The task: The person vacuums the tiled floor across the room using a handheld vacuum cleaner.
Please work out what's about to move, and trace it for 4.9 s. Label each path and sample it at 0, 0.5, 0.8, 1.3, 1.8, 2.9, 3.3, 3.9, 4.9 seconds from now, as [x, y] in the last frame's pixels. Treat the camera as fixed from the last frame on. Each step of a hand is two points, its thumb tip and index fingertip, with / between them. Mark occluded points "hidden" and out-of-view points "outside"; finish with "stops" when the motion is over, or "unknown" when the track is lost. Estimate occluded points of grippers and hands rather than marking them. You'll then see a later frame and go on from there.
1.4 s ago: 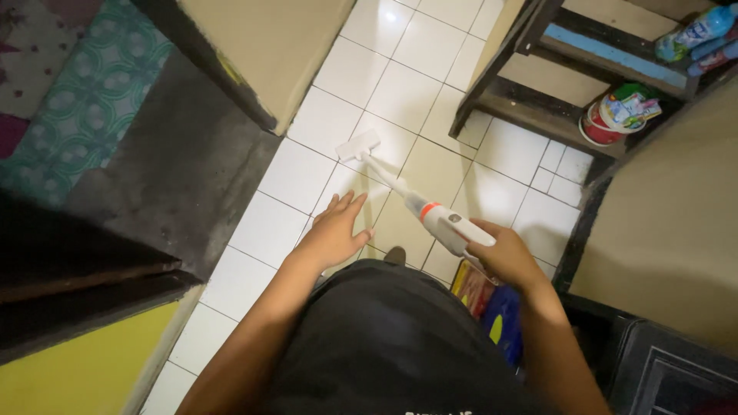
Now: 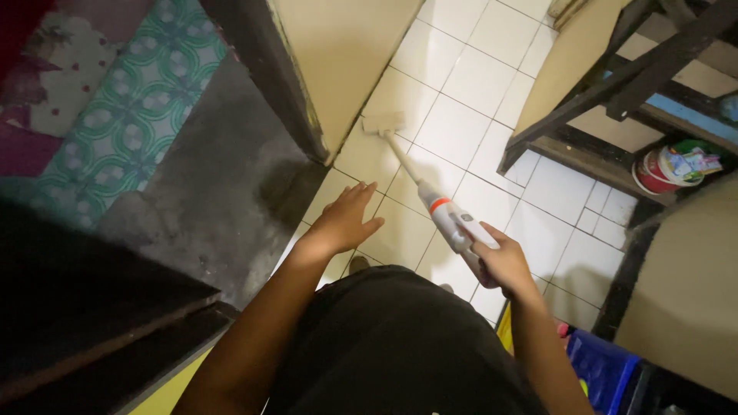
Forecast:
white stick vacuum cleaner with orange ring: [438, 204] [446, 216] [441, 200] [446, 215] [428, 204] [476, 241] [526, 268] [588, 288] [607, 183]
left hand: [380, 223]/[372, 183] [375, 226]/[367, 189] [374, 227]/[364, 190] [366, 231]/[357, 194] [368, 227]/[360, 189] [412, 242]/[409, 202] [463, 249]/[462, 209] [529, 257]/[531, 220] [567, 130]/[571, 107]
right hand: [478, 244]/[480, 224] [495, 259]/[493, 237] [477, 241]/[480, 221] [492, 250]/[490, 231] [458, 239]/[461, 221] [500, 282]/[509, 266] [562, 312]/[565, 296] [616, 338]/[620, 328] [625, 224]/[632, 223]

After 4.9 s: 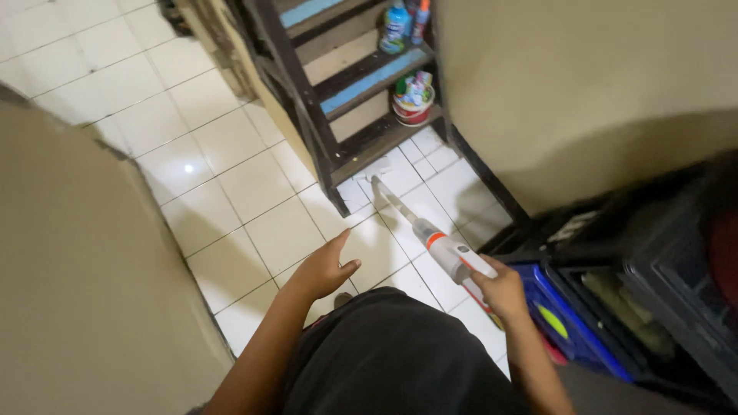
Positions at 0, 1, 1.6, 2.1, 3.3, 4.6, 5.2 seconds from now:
white stick vacuum cleaner with orange ring: [434, 240] [381, 210] [390, 176] [403, 170] [413, 212] [418, 214] [425, 229]
left hand: [359, 262]/[348, 227] [275, 220]/[273, 188] [280, 192]/[277, 164] [321, 162]/[327, 139] [365, 157]/[390, 152] [356, 166]/[378, 156] [367, 189]/[386, 175]
right hand: [473, 273]/[479, 257] [393, 238]/[405, 225] [388, 206]/[394, 198] [390, 195]/[396, 194] [395, 243]/[409, 255] [414, 252]/[430, 255] [430, 274]/[444, 270]

